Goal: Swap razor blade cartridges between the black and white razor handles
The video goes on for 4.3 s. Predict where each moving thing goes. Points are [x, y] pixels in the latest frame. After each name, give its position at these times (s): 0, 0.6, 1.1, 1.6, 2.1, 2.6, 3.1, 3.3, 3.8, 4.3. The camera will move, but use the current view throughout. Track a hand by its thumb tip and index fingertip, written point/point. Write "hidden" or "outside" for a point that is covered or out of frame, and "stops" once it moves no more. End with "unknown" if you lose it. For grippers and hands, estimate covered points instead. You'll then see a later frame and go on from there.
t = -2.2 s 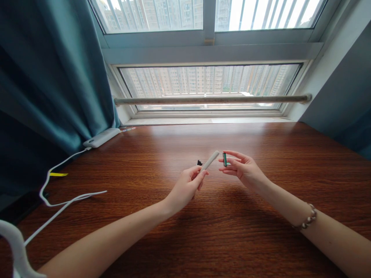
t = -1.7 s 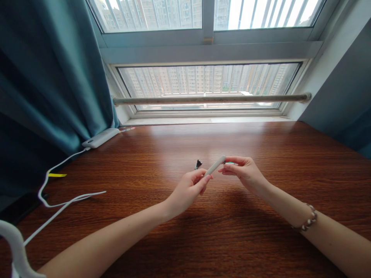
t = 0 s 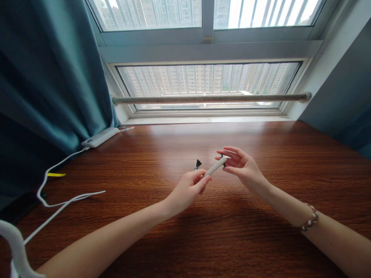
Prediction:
white toothbrush: [213, 168] [211, 166] [206, 163] [208, 163] stops
left hand: [212, 178]/[213, 184] [210, 174]/[212, 179] [206, 170]/[209, 176] [208, 172]/[210, 177] [208, 171]/[211, 177] [207, 171]/[210, 177] [209, 173]/[211, 178] [211, 175]/[213, 181] [207, 171]/[210, 178] [209, 174]/[212, 180]
right hand: [225, 169]/[226, 150] [225, 172]/[224, 151] [224, 170]/[220, 155] [226, 167]/[220, 159] [227, 164]/[221, 158] [225, 170]/[219, 153] [224, 168]/[220, 156] [225, 167]/[223, 154] [226, 165]/[224, 154] [227, 164]/[226, 155]

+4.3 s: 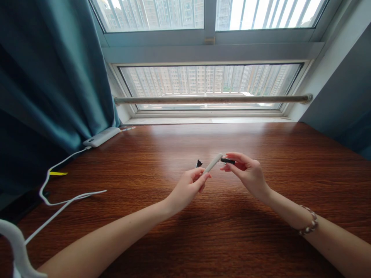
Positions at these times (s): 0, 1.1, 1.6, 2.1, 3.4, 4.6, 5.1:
white toothbrush: [210, 166] [213, 171] [214, 172] [212, 169] [210, 177] [217, 197] [217, 197]
green and black razor cartridge: [228, 161] [225, 166] [228, 163] [225, 162] [240, 148] [237, 152] [239, 149]
left hand: [210, 175]/[212, 181] [214, 179]/[215, 184] [214, 180]/[215, 187] [212, 176]/[214, 182] [213, 187]/[212, 188] [229, 179]/[226, 177] [234, 168]/[228, 157]
right hand: [228, 165]/[227, 156] [228, 162]/[223, 162] [231, 159]/[226, 156] [225, 166]/[222, 159] [238, 151]/[238, 147] [238, 155]/[236, 151] [241, 152]/[238, 150]

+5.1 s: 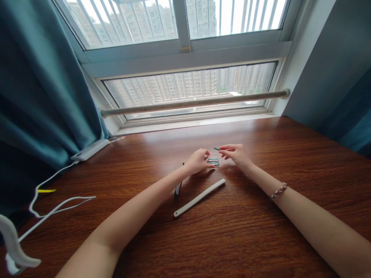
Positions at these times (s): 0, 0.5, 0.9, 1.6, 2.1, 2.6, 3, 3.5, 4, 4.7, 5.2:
green and black razor cartridge: [218, 149] [204, 161] [201, 168] [203, 169] [202, 168] [203, 168] [197, 164] [199, 165] [198, 164] [209, 156] [221, 156]
green and black razor cartridge: [213, 164] [203, 176] [202, 180] [204, 181] [204, 180] [204, 180] [202, 174] [203, 175] [204, 170] [221, 148] [223, 146]
clear plastic cartridge case: [213, 162] [202, 172] [201, 175] [202, 176] [202, 175] [201, 175] [198, 169] [198, 170] [197, 171] [210, 160] [222, 161]
left hand: [215, 167]/[211, 157] [204, 177]/[200, 164] [203, 185]/[201, 168] [204, 187]/[202, 169] [204, 186]/[202, 168] [204, 185]/[202, 168] [201, 179]/[197, 164] [202, 180]/[198, 164] [201, 179]/[199, 164] [213, 169]/[209, 155] [225, 169]/[219, 156]
right hand: [219, 152]/[218, 150] [207, 164]/[205, 161] [204, 169]/[202, 168] [203, 168]/[203, 168] [203, 167]/[203, 168] [203, 166]/[202, 169] [203, 166]/[203, 167] [204, 173]/[204, 174] [202, 169]/[206, 170] [222, 149]/[224, 149] [224, 147]/[227, 147]

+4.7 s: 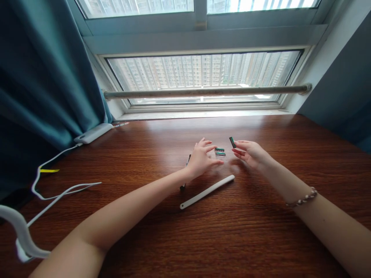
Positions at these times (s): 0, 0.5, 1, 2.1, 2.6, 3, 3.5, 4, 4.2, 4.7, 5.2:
white toothbrush: [207, 191] [207, 191] [207, 191] [207, 191] [207, 191] [208, 200] [217, 158] [213, 169] [219, 167] [215, 167] [218, 162]
green and black razor cartridge: [220, 150] [230, 151] hidden hidden [229, 152] stops
green and black razor cartridge: [232, 142] [235, 141] [228, 146] [211, 161] [200, 152] [200, 152] [194, 149] [202, 158] [201, 162] [202, 158] [199, 156]
clear plastic cartridge case: [220, 154] [232, 156] stops
left hand: [224, 164]/[219, 149] [235, 164]/[229, 150] [232, 160]/[226, 142] [212, 168]/[210, 155] [203, 160]/[201, 149] [201, 159]/[201, 149] [189, 150]/[199, 151] [195, 161]/[207, 157] [197, 166]/[208, 160] [197, 164]/[205, 157] [196, 162]/[203, 156]
right hand: [234, 143]/[236, 143] [237, 142]/[240, 142] [230, 147]/[232, 147] [212, 161]/[213, 165] [206, 180]/[208, 186] [208, 187]/[214, 194] [222, 167]/[217, 153] [221, 179]/[214, 162] [224, 179]/[217, 162] [222, 178]/[215, 162] [224, 175]/[218, 160]

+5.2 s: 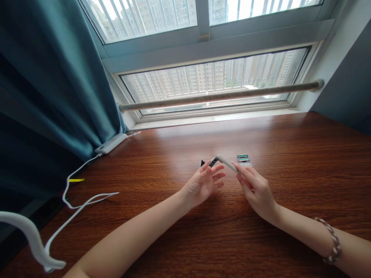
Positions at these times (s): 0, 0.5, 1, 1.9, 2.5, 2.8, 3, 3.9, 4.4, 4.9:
white toothbrush: [232, 167] [230, 170] [233, 168] [230, 174] [228, 174] [232, 168] [230, 171] [232, 165] [231, 167] [230, 169]
green and black razor cartridge: [213, 162] [216, 160] [215, 162] [214, 164] [218, 167] [214, 165] [218, 169] [214, 162] [217, 167] [215, 165]
left hand: [212, 168]/[217, 161] [218, 170]/[217, 156] [219, 173]/[216, 156] [218, 174]/[215, 160] [220, 177]/[217, 164] [219, 175]/[216, 159] [222, 180]/[220, 163] [218, 173]/[215, 157] [220, 178]/[217, 161] [215, 167]/[222, 162]

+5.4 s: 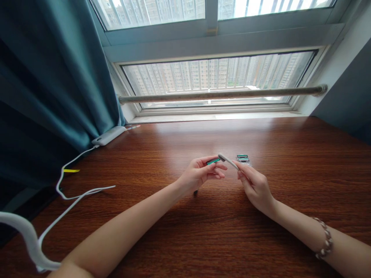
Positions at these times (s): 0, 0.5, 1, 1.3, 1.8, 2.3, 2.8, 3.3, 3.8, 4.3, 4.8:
white toothbrush: [234, 165] [234, 166] [231, 169] [232, 165] [234, 165] [234, 165] [234, 165] [229, 170] [229, 170] [229, 172] [231, 168]
green and black razor cartridge: [214, 161] [215, 164] [214, 160] [220, 169] [217, 164] [215, 161] [214, 160] [211, 159] [214, 159] [216, 160] [218, 163]
left hand: [216, 166]/[222, 158] [216, 168]/[223, 162] [214, 162]/[217, 167] [218, 170]/[222, 176] [218, 169]/[214, 169] [218, 168]/[221, 162] [216, 167]/[220, 159] [212, 161]/[218, 165] [212, 159]/[218, 168] [213, 160]/[220, 169] [215, 163]/[220, 169]

